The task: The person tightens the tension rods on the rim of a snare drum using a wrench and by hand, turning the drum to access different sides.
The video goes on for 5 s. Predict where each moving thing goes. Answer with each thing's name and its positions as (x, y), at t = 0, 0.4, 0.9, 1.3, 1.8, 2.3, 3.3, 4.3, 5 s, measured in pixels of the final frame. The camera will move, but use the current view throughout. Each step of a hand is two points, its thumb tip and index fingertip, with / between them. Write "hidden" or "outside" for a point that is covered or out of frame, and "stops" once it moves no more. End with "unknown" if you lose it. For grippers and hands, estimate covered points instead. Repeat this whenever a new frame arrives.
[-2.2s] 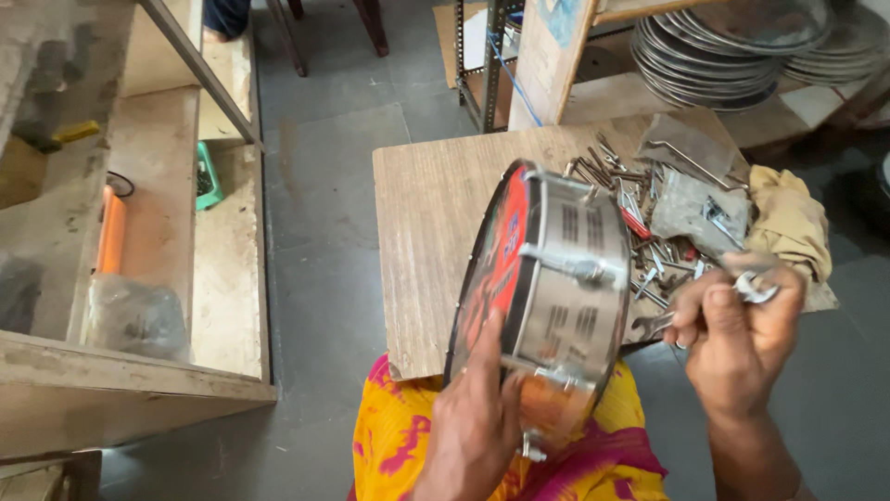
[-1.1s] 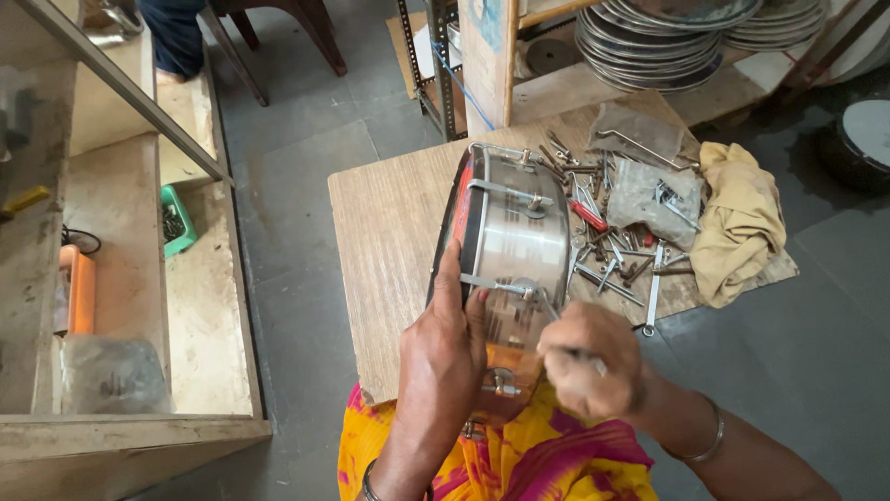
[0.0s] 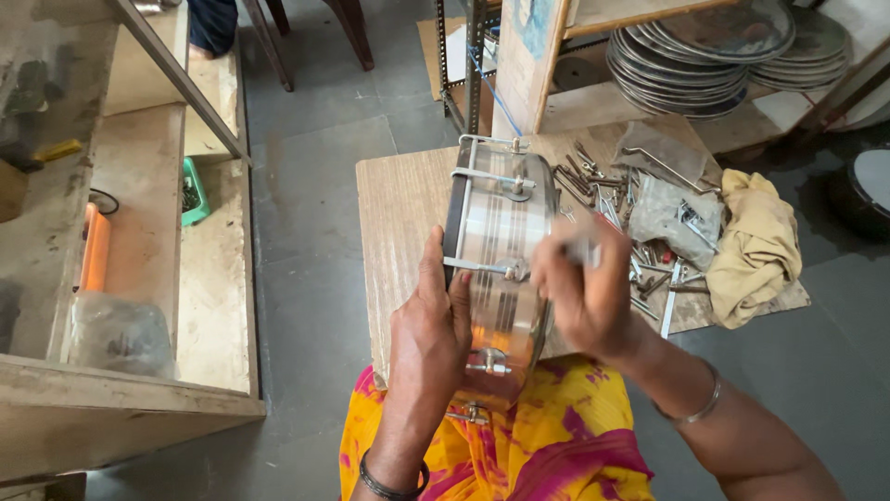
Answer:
silver open-ended wrench: (556, 260) (544, 199) (549, 227) (589, 207) (544, 280) (543, 213) (543, 207) (566, 201) (532, 292)
right hand: (545, 257)/(553, 234) (542, 171)/(544, 147) (540, 209)/(544, 183) (582, 184)/(586, 162) (534, 283)/(545, 291) (539, 184)/(535, 146) (540, 183)/(537, 145) (559, 181)/(563, 147) (523, 305)/(531, 317)

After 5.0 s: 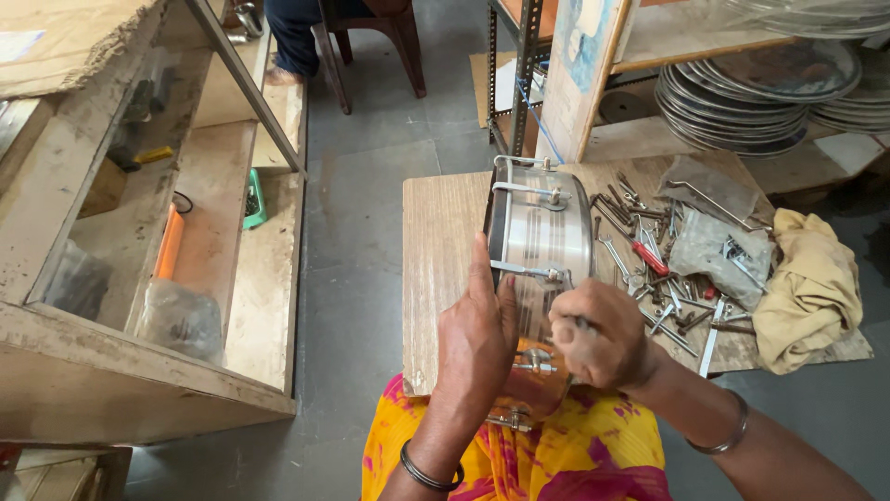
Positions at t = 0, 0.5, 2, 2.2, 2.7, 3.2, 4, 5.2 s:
silver open-ended wrench: (570, 303) (593, 236) (563, 296) (573, 284) (605, 221) (587, 255) (593, 282) (588, 209)
right hand: (560, 316)/(568, 327) (584, 222)/(591, 181) (556, 308)/(560, 319) (569, 273)/(564, 283) (599, 201)/(611, 168) (577, 241)/(592, 221) (584, 284)/(592, 272) (581, 182)/(585, 152)

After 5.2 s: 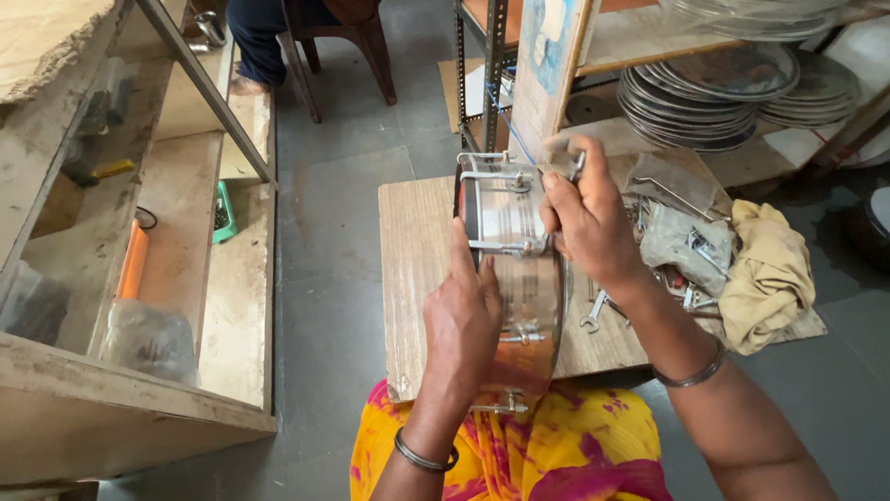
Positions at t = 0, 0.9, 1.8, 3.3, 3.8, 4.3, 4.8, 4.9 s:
steel snare drum with red head: (510, 278) (515, 281) (507, 281) (526, 288) (523, 285) (514, 286) (530, 290) (531, 292)
silver open-ended wrench: (560, 203) (564, 219) (541, 245) (561, 204) (579, 224) (562, 275) (593, 227) (594, 227)
left hand: (489, 263)/(451, 219) (493, 256)/(459, 214) (483, 248)/(449, 212) (500, 270)/(464, 224) (496, 275)/(462, 227) (492, 272)/(456, 229) (501, 280)/(471, 232) (501, 283)/(472, 233)
right hand: (552, 177)/(555, 147) (553, 201)/(563, 175) (523, 250)/(531, 241) (551, 179)/(550, 150) (578, 207)/(583, 177) (538, 289)/(544, 286) (599, 202)/(601, 174) (603, 197)/(604, 169)

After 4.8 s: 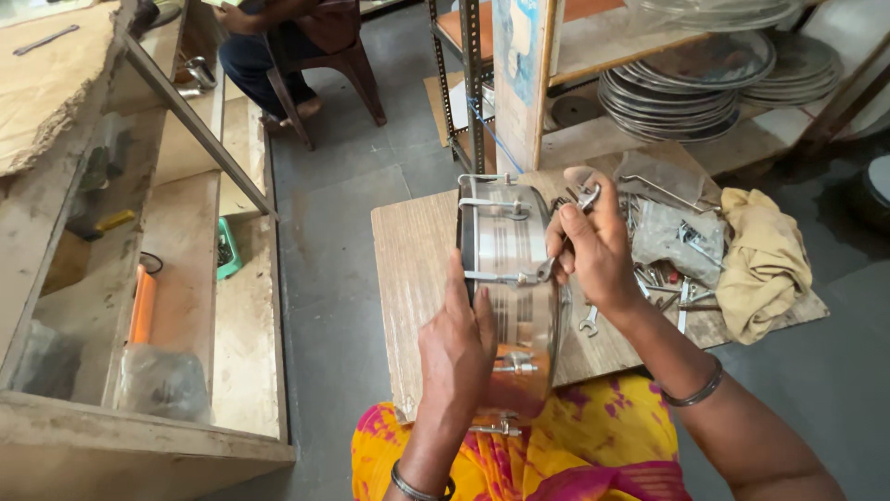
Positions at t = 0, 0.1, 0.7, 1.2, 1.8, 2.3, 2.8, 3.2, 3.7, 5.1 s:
steel snare drum with red head: (510, 301) (511, 303) (507, 299) (493, 297) (491, 299) (490, 296) (496, 302) (510, 308) (512, 321) (481, 335)
silver open-ended wrench: (566, 234) (567, 234) (554, 274) (538, 252) (522, 287) (522, 295) (544, 248) (571, 214) (556, 234) (513, 277)
left hand: (482, 293)/(448, 249) (482, 296)/(449, 250) (484, 304)/(449, 258) (465, 297)/(429, 254) (468, 297)/(428, 258) (470, 293)/(428, 250) (479, 310)/(438, 264) (503, 329)/(465, 280) (499, 277)/(460, 220) (448, 333)/(411, 284)
right hand: (569, 210)/(569, 182) (572, 204)/(571, 177) (547, 270)/(556, 244) (535, 244)/(538, 211) (520, 295)/(525, 286) (509, 303)/(512, 312) (540, 233)/(555, 196) (576, 190)/(590, 145) (563, 203)/(565, 161) (510, 273)/(513, 248)

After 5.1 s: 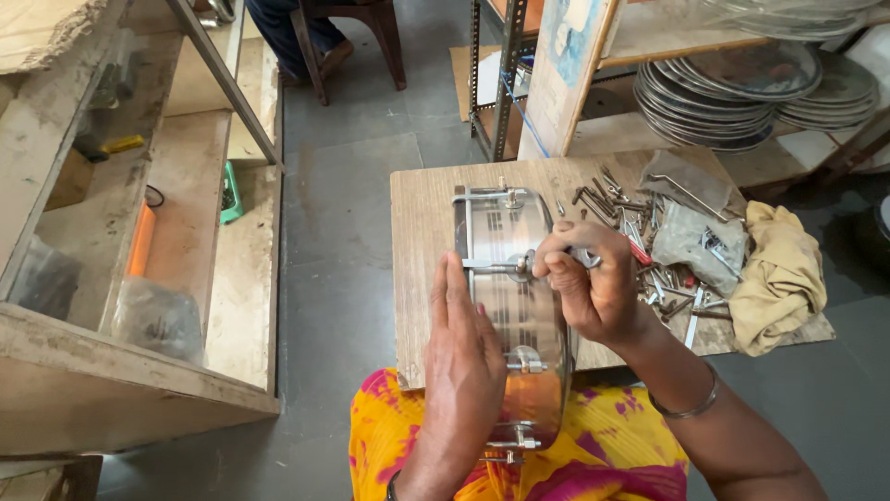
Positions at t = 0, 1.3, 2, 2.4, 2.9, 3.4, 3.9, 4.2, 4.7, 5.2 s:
silver open-ended wrench: (559, 260) (546, 220) (544, 216) (549, 290) (572, 247) (542, 219) (537, 216) (535, 212) (539, 214) (544, 204)
left hand: (477, 311)/(446, 255) (477, 328)/(443, 275) (475, 329)/(443, 276) (477, 331)/(442, 278) (473, 333)/(438, 277) (477, 326)/(443, 272) (479, 318)/(445, 266) (480, 320)/(445, 265) (485, 321)/(450, 266) (493, 322)/(456, 266)
right hand: (556, 256)/(564, 230) (538, 194)/(542, 150) (539, 194)/(543, 156) (546, 276)/(553, 253) (562, 234)/(573, 196) (533, 196)/(531, 161) (528, 190)/(527, 164) (530, 179)/(522, 154) (534, 180)/(532, 150) (541, 175)/(549, 128)

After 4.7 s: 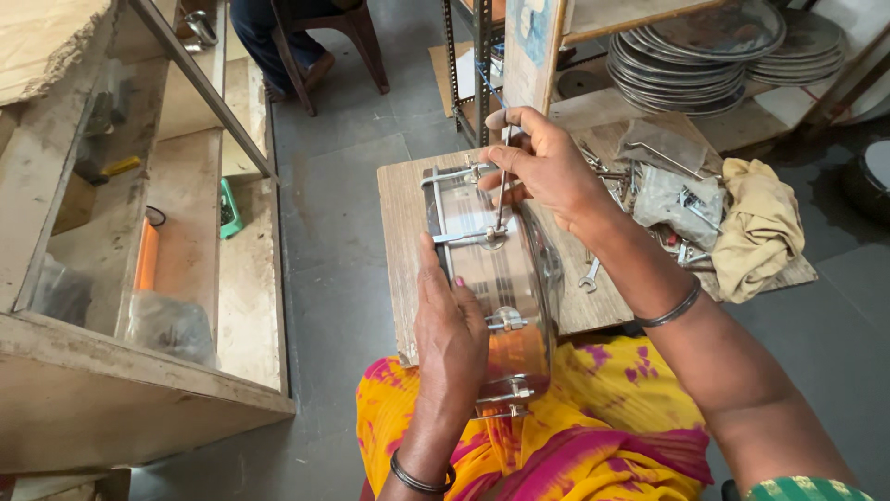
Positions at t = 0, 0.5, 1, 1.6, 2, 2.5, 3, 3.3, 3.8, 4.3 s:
silver open-ended wrench: (502, 182) (505, 172) (504, 179) (540, 183) (522, 201) (509, 196) (515, 200) (528, 229) (513, 215) (508, 172)
left hand: (458, 284)/(420, 235) (465, 284)/(425, 234) (462, 286)/(424, 236) (466, 293)/(424, 245) (461, 295)/(423, 247) (455, 301)/(419, 253) (456, 300)/(417, 251) (457, 298)/(419, 250) (458, 298)/(420, 248) (458, 281)/(417, 232)
right hand: (492, 150)/(489, 123) (498, 145)/(501, 101) (492, 165)/(508, 110) (534, 175)/(551, 121) (524, 198)/(530, 145) (516, 200)/(508, 141) (517, 189)/(519, 149) (524, 241)/(540, 228) (512, 207)/(524, 180) (498, 158)/(497, 128)

